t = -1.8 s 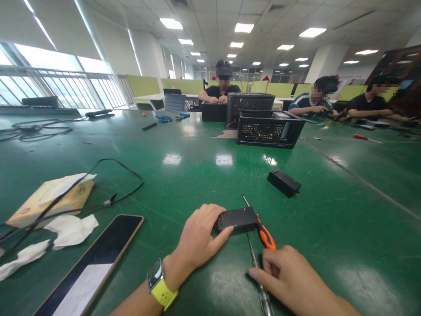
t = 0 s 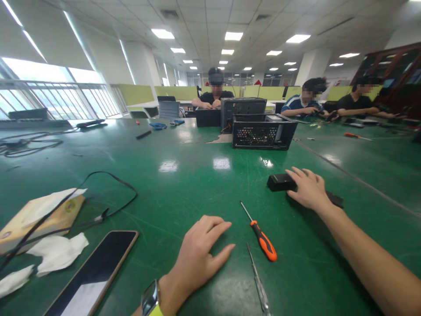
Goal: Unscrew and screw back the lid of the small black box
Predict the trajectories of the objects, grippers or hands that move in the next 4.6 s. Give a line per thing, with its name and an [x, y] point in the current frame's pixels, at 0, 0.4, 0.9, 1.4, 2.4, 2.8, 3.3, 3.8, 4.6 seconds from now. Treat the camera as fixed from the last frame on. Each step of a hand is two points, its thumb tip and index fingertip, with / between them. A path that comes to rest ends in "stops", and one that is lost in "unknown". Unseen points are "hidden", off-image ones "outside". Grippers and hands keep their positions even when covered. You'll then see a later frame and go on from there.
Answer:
small black box: [283, 183] [266, 184] [239, 218] [227, 229] stops
orange and black screwdriver: [260, 235] [260, 235] [260, 235] [255, 238] [262, 192] [264, 192] [262, 193] [264, 200] [260, 206]
left hand: [229, 243]/[233, 226] [227, 241]/[230, 223] [227, 239]/[221, 209] [225, 237]/[222, 223] stops
right hand: [288, 188]/[286, 173] [272, 189]/[268, 180] [249, 225]/[243, 210] [260, 248]/[270, 246] [270, 184]/[267, 184] [270, 184]/[267, 184] [267, 189]/[266, 188] [264, 196]/[261, 189] [260, 199]/[263, 204]

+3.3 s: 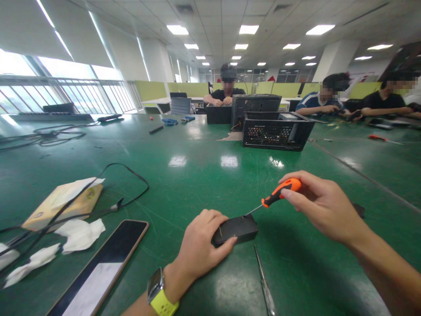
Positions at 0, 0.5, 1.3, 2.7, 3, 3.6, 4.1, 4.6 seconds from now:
orange and black screwdriver: [276, 196] [278, 203] [274, 210] [283, 207] stops
clear-handled tester screwdriver: [265, 286] [265, 286] [265, 286] [266, 286] [281, 281] [272, 277] [254, 277] [258, 275]
right hand: [281, 191]/[279, 190] [279, 199]/[275, 190] [274, 201]/[276, 207] [262, 293]/[283, 296] [290, 293]/[302, 303] [261, 268]/[278, 284] [264, 290]/[276, 297] [256, 239]/[258, 226]

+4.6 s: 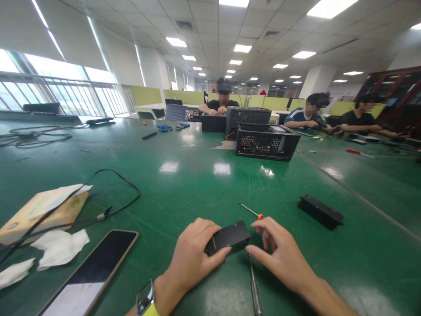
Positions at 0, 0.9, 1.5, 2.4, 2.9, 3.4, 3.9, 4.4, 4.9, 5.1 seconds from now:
small black box: [320, 212] [320, 212] [320, 212] [317, 207] [231, 221] [233, 223] stops
small black box: [228, 238] [268, 193] [274, 194] [278, 191] stops
orange and black screwdriver: [261, 217] [261, 217] [261, 217] [261, 217] [261, 217] [268, 218] [275, 196] [268, 193] [271, 199] [267, 204]
left hand: [227, 247]/[224, 233] [226, 242]/[217, 214] [226, 244]/[219, 217] [228, 245]/[221, 221] [225, 249]/[222, 216] [223, 240]/[223, 225] stops
right hand: [247, 248]/[250, 234] [271, 200]/[271, 195] [273, 197]/[270, 190] [316, 213]/[315, 205] [239, 241]/[227, 215] [274, 233]/[274, 224] [278, 190]/[278, 198] [271, 197]/[266, 180] [275, 193]/[274, 198] [267, 200]/[269, 207]

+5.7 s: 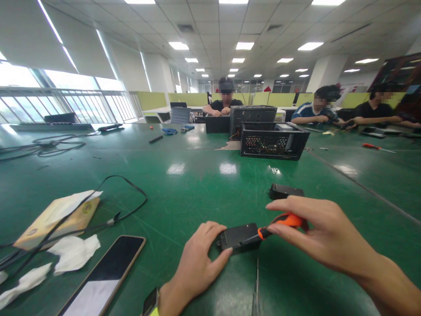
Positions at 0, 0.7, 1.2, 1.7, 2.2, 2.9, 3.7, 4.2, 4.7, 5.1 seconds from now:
small black box: [239, 239] [243, 241] [244, 242] [243, 244] [241, 243] [241, 243] [241, 246] [240, 245] [239, 247] [239, 248]
orange and black screwdriver: [273, 228] [301, 234] [307, 261] stops
clear-handled tester screwdriver: [256, 297] [256, 297] [255, 303] [268, 287] [269, 289] [268, 289] [266, 281] [265, 281] [267, 299] [264, 300]
right hand: [275, 227]/[270, 214] [304, 234]/[301, 227] outside [276, 310]/[270, 311] [267, 301]/[269, 304] [260, 267]/[266, 277] [256, 275]/[264, 271] [255, 277]/[263, 273] [275, 312]/[286, 311] [259, 253]/[260, 226]

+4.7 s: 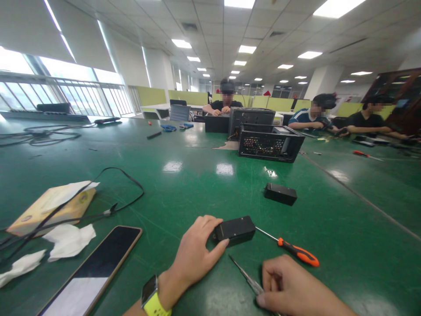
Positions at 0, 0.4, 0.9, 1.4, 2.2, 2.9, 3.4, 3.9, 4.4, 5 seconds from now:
small black box: [235, 231] [234, 231] [270, 217] [304, 213] stops
small black box: [280, 194] [280, 194] [280, 194] [280, 194] [233, 229] [239, 244] stops
orange and black screwdriver: [293, 249] [293, 249] [293, 249] [293, 249] [296, 242] [299, 237] [276, 211] [263, 201] [271, 205] [258, 214]
left hand: [224, 240]/[225, 224] [227, 241]/[227, 227] [225, 241]/[223, 216] [223, 239]/[223, 218] [224, 241]/[222, 216] [230, 251]/[233, 232] [230, 249]/[233, 232] [230, 251]/[234, 232] [231, 251]/[234, 233] [231, 251]/[234, 236]
right hand: [264, 300]/[274, 299] [251, 245]/[254, 221] [279, 228]/[279, 212] [301, 201]/[304, 189] [250, 243]/[246, 218] [292, 234]/[291, 241] [280, 216]/[267, 215] [264, 194]/[262, 187] [271, 192]/[275, 200] [260, 201]/[265, 209]

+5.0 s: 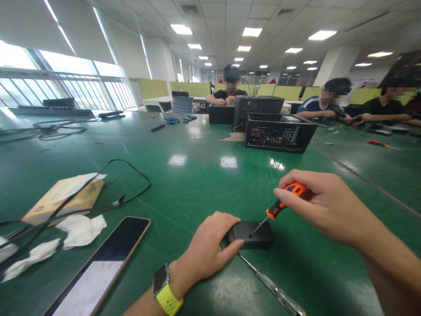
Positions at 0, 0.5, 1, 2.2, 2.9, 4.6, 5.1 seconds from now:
orange and black screwdriver: [280, 205] [278, 207] [279, 207] [302, 224] [286, 245] stops
clear-handled tester screwdriver: [269, 284] [269, 284] [269, 284] [269, 284] [287, 291] [292, 274] [273, 275]
right hand: [275, 192]/[281, 200] [273, 194]/[279, 202] [275, 197]/[279, 203] [302, 226]/[303, 222] [309, 310]/outside [302, 293]/outside [269, 287]/[286, 314]

